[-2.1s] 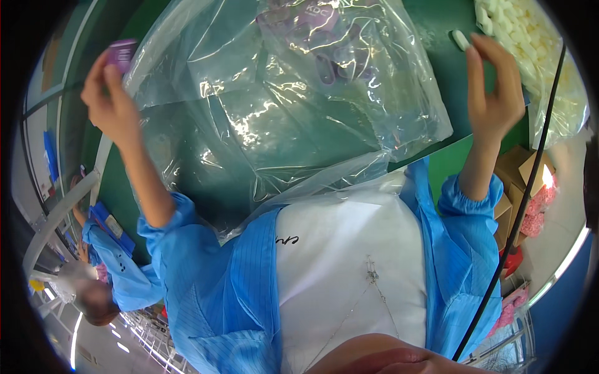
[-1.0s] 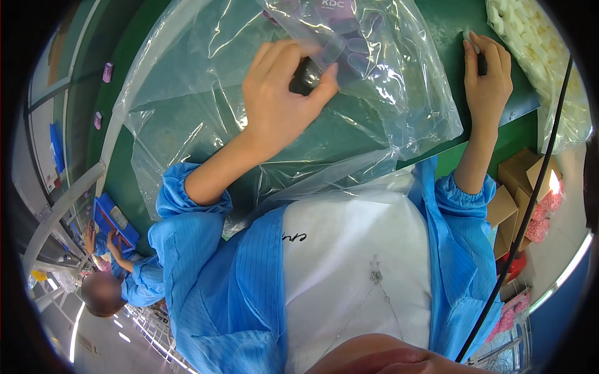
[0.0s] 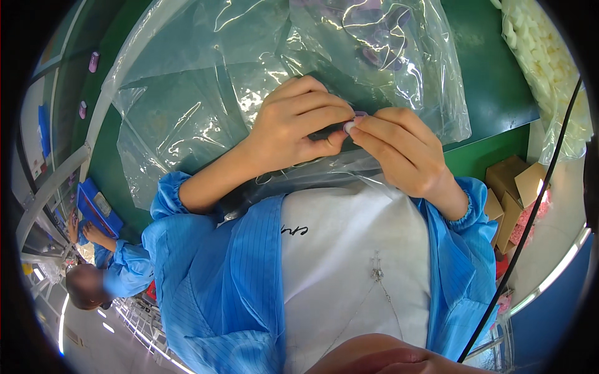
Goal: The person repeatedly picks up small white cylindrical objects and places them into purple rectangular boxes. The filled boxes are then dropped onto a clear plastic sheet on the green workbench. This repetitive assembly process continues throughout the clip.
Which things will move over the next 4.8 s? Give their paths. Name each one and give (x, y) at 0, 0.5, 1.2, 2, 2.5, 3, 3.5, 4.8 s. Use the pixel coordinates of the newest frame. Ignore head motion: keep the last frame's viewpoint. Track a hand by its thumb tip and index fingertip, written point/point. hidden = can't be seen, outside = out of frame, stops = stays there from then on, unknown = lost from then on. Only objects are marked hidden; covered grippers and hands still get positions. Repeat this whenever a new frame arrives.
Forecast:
purple box: (358, 117) (354, 115) (270, 47) (110, 34) stops
purple box: hidden hidden hidden hidden (387, 77) (373, 126) (372, 119) (113, 33)
white oval insert: (350, 127) (351, 127) (255, 61) hidden hidden hidden hidden hidden
white oval insert: hidden hidden hidden hidden (482, 43) (363, 130) (362, 128) hidden
left hand: (338, 130)/(347, 113) (335, 129)/(345, 113) (241, 72)/(237, 50) (289, 68)/(294, 48) (368, 83)/(368, 59) (357, 133)/(366, 116) (357, 133)/(365, 113) (174, 28)/(172, 23)
right hand: (369, 150)/(366, 127) (374, 144)/(370, 126) (449, 90)/(454, 78) (483, 3)/outside (482, 41)/(481, 27) (377, 148)/(379, 129) (377, 143)/(378, 122) (502, 26)/(508, 34)

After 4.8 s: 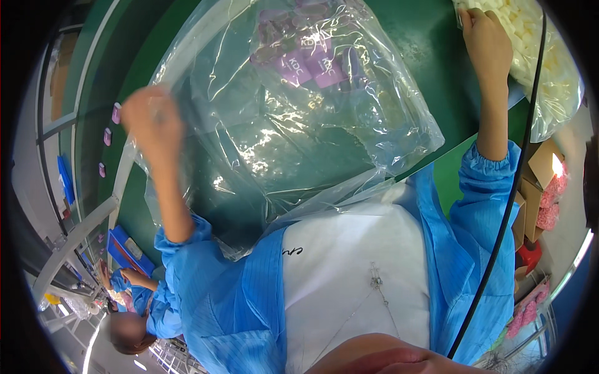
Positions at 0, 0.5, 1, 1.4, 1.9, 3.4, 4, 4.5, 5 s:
purple box: hidden hidden (338, 162) (329, 162) (326, 159) (115, 99) (117, 119) stops
purple box: hidden hidden (271, 68) (271, 68) (271, 68) (271, 68) (271, 68) (302, 92) (340, 142)
white oval insert: hidden (461, 23) (353, 164) (336, 161) (339, 159) hidden hidden hidden hidden
white oval insert: hidden hidden hidden hidden hidden hidden (448, 42) (409, 141) (356, 141)
left hand: (169, 99)/(166, 95) (292, 82)/(274, 62) (335, 160)/(334, 142) (342, 161)/(335, 143) (339, 160)/(333, 140) (111, 97)/(107, 89) (286, 74)/(300, 45) (298, 101)/(308, 77) (342, 145)/(343, 125)
right hand: (460, 9)/(470, 15) (455, 21)/(459, 14) (365, 169)/(362, 151) (353, 176)/(343, 157) (362, 169)/(350, 150) (462, 18)/(468, 17) (446, 45)/(452, 36) (393, 147)/(400, 129) (357, 149)/(354, 133)

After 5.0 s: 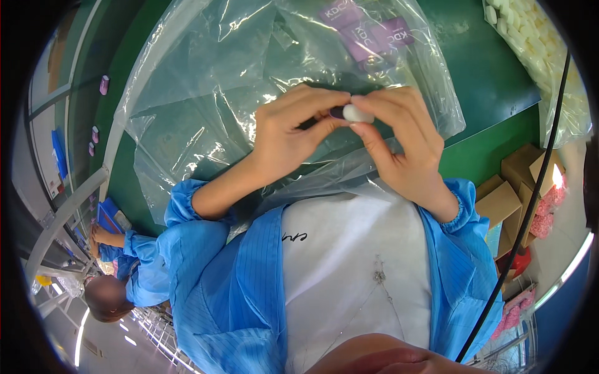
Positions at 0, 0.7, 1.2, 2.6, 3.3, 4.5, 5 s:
purple box: (340, 112) (349, 111) (345, 111) (102, 101) stops
white oval insert: hidden hidden hidden (498, 27) (344, 127) (347, 128) (353, 127)
left hand: (342, 118)/(345, 96) (347, 121)/(352, 102) (347, 120)/(353, 102) (271, 74)/(269, 60) (340, 132)/(344, 110) (351, 134)/(359, 116) (354, 139)/(360, 117)
right hand: (358, 123)/(356, 104) (359, 132)/(358, 116) (370, 138)/(356, 115) (490, 16)/(496, 15) (367, 140)/(365, 125) (367, 144)/(360, 130) (367, 140)/(365, 127)

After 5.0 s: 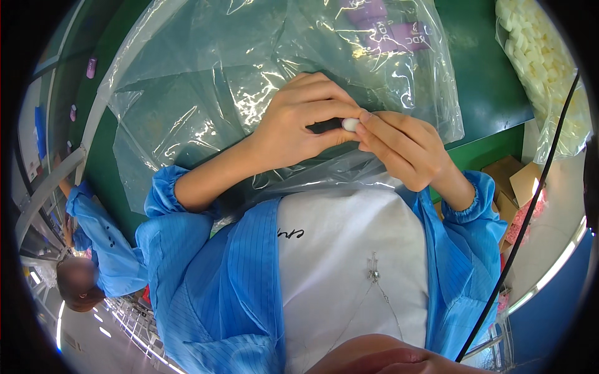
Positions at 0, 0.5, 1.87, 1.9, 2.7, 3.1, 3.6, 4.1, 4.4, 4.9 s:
purple box: (359, 120) (357, 123) (92, 59) stops
purple box: hidden hidden (388, 29) (388, 29) (341, 92) (344, 92) (343, 92) (350, 91) (345, 95) (287, 32)
white oval insert: hidden hidden (467, 55) (463, 59) (454, 75) (467, 61) (339, 94) (345, 98) (341, 99) (259, 50)
left hand: (349, 136)/(359, 115) (347, 139)/(354, 117) (375, 48)/(375, 25) (379, 47)/(378, 21) (346, 104)/(352, 80) (345, 103)/(344, 79) (345, 105)/(346, 85) (346, 110)/(347, 87) (344, 110)/(346, 88) (248, 43)/(247, 17)
right hand: (363, 138)/(365, 125) (360, 143)/(361, 125) (476, 60)/(484, 59) (467, 63)/(476, 61) (451, 80)/(457, 80) (454, 76)/(460, 66) (356, 118)/(350, 90) (365, 114)/(359, 90) (355, 115)/(354, 95) (424, 105)/(430, 86)

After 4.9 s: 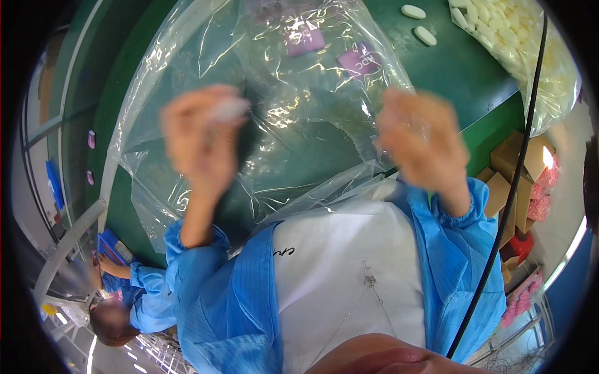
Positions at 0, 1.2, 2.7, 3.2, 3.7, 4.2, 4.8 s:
purple box: (232, 109) (91, 160) stops
purple box: (358, 62) (341, 115) hidden (320, 135) (97, 94) (87, 156) (87, 156)
purple box: (304, 40) (304, 40) (304, 40) (304, 40) (304, 40) (304, 40) (325, 116)
white oval insert: (425, 36) (449, 53) (331, 137) (323, 135) hidden hidden hidden
white oval insert: (413, 11) (413, 11) (413, 11) (413, 11) (413, 11) (422, 15) (359, 139)
left hand: (218, 107)/(209, 85) (342, 125)/(350, 100) (330, 143)/(338, 122) (331, 142)/(337, 121) (101, 88)/(92, 73) (263, 70)/(252, 46) (309, 136)/(308, 116)
right hand: (390, 126)/(387, 108) (441, 58)/(449, 48) (356, 153)/(343, 130) (349, 152)/(336, 132) (424, 17)/(421, 2) (421, 21)/(417, 6) (376, 140)/(376, 124)

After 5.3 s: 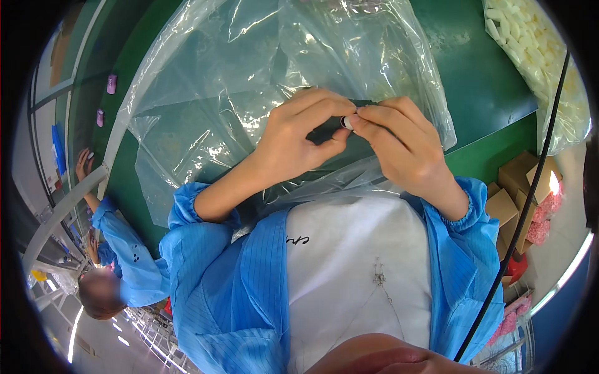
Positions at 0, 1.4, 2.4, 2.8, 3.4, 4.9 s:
purple box: (347, 120) (339, 119) (113, 57) (110, 70) (104, 101) (104, 101)
left hand: (340, 129)/(351, 112) (336, 129)/(342, 112) (110, 63)/(106, 47) (148, 43)/(144, 34) (294, 12)/outside (317, 131)/(316, 113)
right hand: (365, 139)/(361, 121) (366, 135)/(357, 120) (455, 46)/(462, 39) (472, 17)/(476, 19) (474, 17)/(477, 16) (338, 136)/(326, 117)

